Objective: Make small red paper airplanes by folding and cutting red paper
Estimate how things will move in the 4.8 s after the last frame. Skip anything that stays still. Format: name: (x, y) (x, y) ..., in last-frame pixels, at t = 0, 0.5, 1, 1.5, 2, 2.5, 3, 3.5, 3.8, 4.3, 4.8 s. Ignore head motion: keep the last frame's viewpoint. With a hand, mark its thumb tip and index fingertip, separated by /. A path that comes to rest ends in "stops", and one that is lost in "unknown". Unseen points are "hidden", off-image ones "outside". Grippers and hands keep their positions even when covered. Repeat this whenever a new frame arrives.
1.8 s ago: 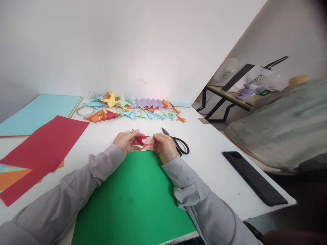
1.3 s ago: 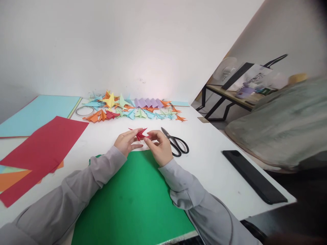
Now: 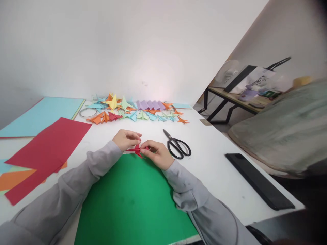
small red paper airplane: (137, 150) (138, 151) (144, 144) (144, 143) (144, 144) (146, 142) (145, 144) (146, 142) (145, 143) (146, 143) (143, 142)
left hand: (142, 143)/(141, 142) (142, 140)/(139, 139) (144, 145)/(143, 143) (146, 147)/(144, 143) (147, 147)/(144, 143) (145, 147)/(145, 140) (149, 148)/(144, 144) (146, 145)/(145, 142) (148, 148)/(144, 143) (148, 145)/(144, 143) (145, 144)/(142, 141)
right hand: (140, 151)/(140, 153) (142, 152)/(142, 152) (145, 144)/(145, 145) (145, 145)/(145, 145) (145, 145)/(146, 144) (145, 145)/(149, 143) (143, 147)/(147, 144) (144, 146)/(148, 141) (144, 146)/(147, 144) (146, 146)/(147, 144) (148, 143)/(147, 137)

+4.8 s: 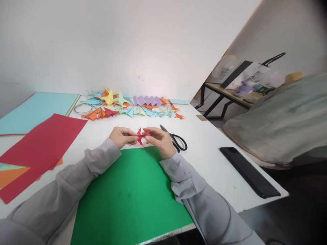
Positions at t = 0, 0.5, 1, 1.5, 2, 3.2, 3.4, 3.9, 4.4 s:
left hand: (141, 138)/(138, 136) (142, 142)/(140, 139) (139, 137)/(137, 135) (139, 137)/(136, 135) (137, 134)/(136, 132) stops
right hand: (145, 137)/(144, 131) (152, 127)/(149, 132) (150, 128)/(150, 137) (148, 129)/(148, 140) (147, 131)/(148, 143) (143, 138)/(139, 136) (142, 138)/(140, 137) stops

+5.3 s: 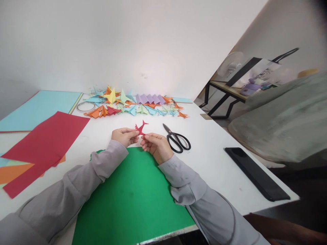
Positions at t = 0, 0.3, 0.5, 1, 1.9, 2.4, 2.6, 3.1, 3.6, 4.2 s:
small red paper airplane: (140, 130) (140, 131) (141, 130) (140, 129) (149, 128) (148, 127) (146, 128) stops
left hand: (142, 132)/(138, 131) (142, 132)/(138, 132) (143, 132)/(138, 132) (141, 130)/(138, 130) (153, 140)/(151, 130) (137, 125)/(136, 125) (139, 126)/(139, 127) (138, 128)/(138, 129) (139, 131)/(139, 132) (141, 130)/(139, 132)
right hand: (144, 136)/(143, 138) (144, 136)/(143, 139) (144, 136)/(144, 139) (144, 137)/(143, 139) (145, 132)/(146, 139) (146, 132)/(146, 138) (145, 133)/(145, 140) (144, 135)/(145, 141) (146, 132)/(146, 138) (148, 130)/(146, 136)

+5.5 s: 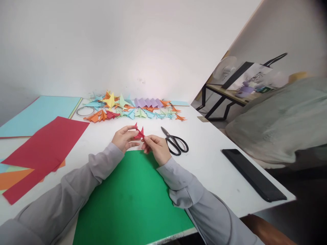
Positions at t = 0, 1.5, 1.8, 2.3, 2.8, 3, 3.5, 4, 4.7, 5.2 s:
small red paper airplane: (140, 135) (142, 139) (143, 139) (145, 139) (145, 139) (146, 139) (147, 137) (148, 136) (146, 138) (146, 138)
left hand: (139, 132)/(137, 127) (145, 139)/(143, 137) (146, 141)/(144, 139) (141, 138)/(140, 127) (141, 131)/(142, 133) (139, 129)/(140, 128) (142, 135)/(140, 130) (138, 131)/(138, 128) (143, 137)/(142, 135) (143, 137)/(142, 136)
right hand: (144, 136)/(142, 142) (144, 140)/(146, 139) (144, 141)/(145, 140) (149, 139)/(149, 138) (149, 140)/(149, 139) (150, 140)/(149, 140) (151, 138)/(150, 137) (152, 138)/(151, 137) (149, 139)/(149, 138) (149, 139)/(149, 137)

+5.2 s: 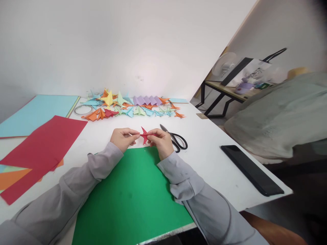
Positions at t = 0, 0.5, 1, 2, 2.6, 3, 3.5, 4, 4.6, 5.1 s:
small red paper airplane: (145, 135) (143, 140) (144, 144) (135, 131) (143, 135) (144, 135) (144, 135) stops
left hand: (142, 135)/(140, 134) (140, 134)/(139, 131) (146, 144)/(144, 137) (133, 132)/(134, 128) (140, 137)/(141, 135) (141, 135)/(138, 129) (143, 140)/(141, 137) stops
right hand: (148, 137)/(147, 135) (148, 139)/(145, 138) (146, 140)/(146, 132) (141, 140)/(141, 128) (141, 137)/(140, 135) (142, 136)/(141, 135) (140, 139)/(141, 135) (140, 141)/(142, 139) stops

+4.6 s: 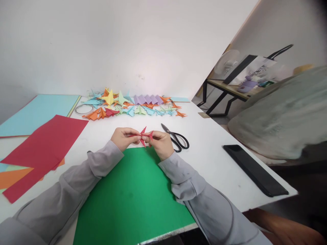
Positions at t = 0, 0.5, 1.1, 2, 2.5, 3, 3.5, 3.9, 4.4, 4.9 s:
small red paper airplane: (143, 135) (143, 136) (143, 134) (144, 132) (144, 133) (144, 133) (141, 144) (143, 145) (144, 145) (143, 134)
left hand: (144, 138)/(141, 135) (144, 139)/(141, 137) (141, 135)/(138, 134) (148, 143)/(144, 141) (147, 143)/(146, 143) (149, 145)/(144, 143) (143, 135)/(141, 135) (144, 136)/(142, 139) (145, 137)/(141, 138) (145, 136)/(138, 133)
right hand: (142, 137)/(142, 137) (141, 138)/(141, 137) (144, 134)/(144, 132) (145, 133)/(146, 131) (145, 134)/(145, 131) (146, 133)/(146, 132) (143, 144)/(143, 141) (147, 143)/(145, 142) (148, 143)/(146, 142) (143, 136)/(146, 134)

